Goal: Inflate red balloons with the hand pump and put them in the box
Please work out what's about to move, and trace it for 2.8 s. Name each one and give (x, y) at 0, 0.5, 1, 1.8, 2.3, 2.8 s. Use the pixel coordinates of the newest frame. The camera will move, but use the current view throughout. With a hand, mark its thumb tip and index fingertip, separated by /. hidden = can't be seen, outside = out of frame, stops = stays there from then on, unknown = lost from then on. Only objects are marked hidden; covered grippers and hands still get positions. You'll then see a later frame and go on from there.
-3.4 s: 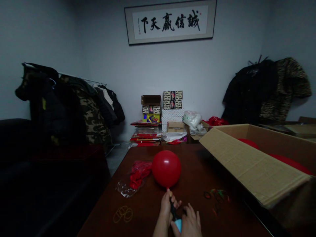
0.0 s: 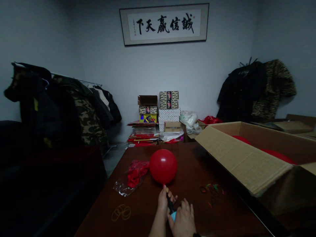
blue and black hand pump: (173, 215) (178, 229) (179, 232) (174, 215) stops
right hand: (172, 212)/(178, 209) (182, 230)/(184, 227) unknown

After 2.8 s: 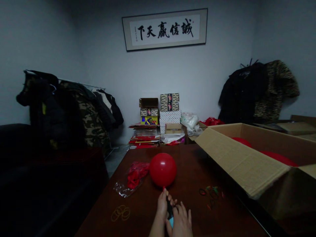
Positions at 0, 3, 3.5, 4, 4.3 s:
red balloon: (163, 170) (145, 160) (145, 166) (157, 168) (169, 167)
blue and black hand pump: (171, 219) (172, 219) (175, 235) (182, 224) (182, 220)
left hand: (164, 187)/(167, 196) (153, 162)/(152, 167) (151, 167)/(150, 172) (166, 173)/(168, 179) (169, 176)/(170, 184)
right hand: (169, 220)/(171, 208) (172, 226)/(177, 225) unknown

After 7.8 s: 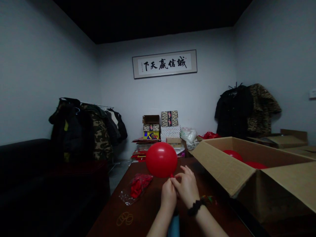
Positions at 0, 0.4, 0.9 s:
blue and black hand pump: (174, 225) (179, 226) (185, 224)

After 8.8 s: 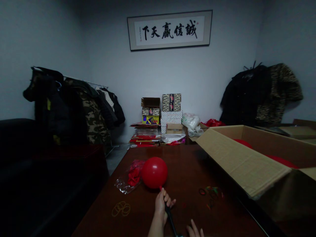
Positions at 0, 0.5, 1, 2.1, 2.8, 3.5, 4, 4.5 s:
left hand: (163, 185)/(164, 197) (162, 185)/(163, 196) (163, 186)/(163, 196) (164, 186)/(164, 196) (167, 183)/(166, 193) (166, 179)/(166, 189) stops

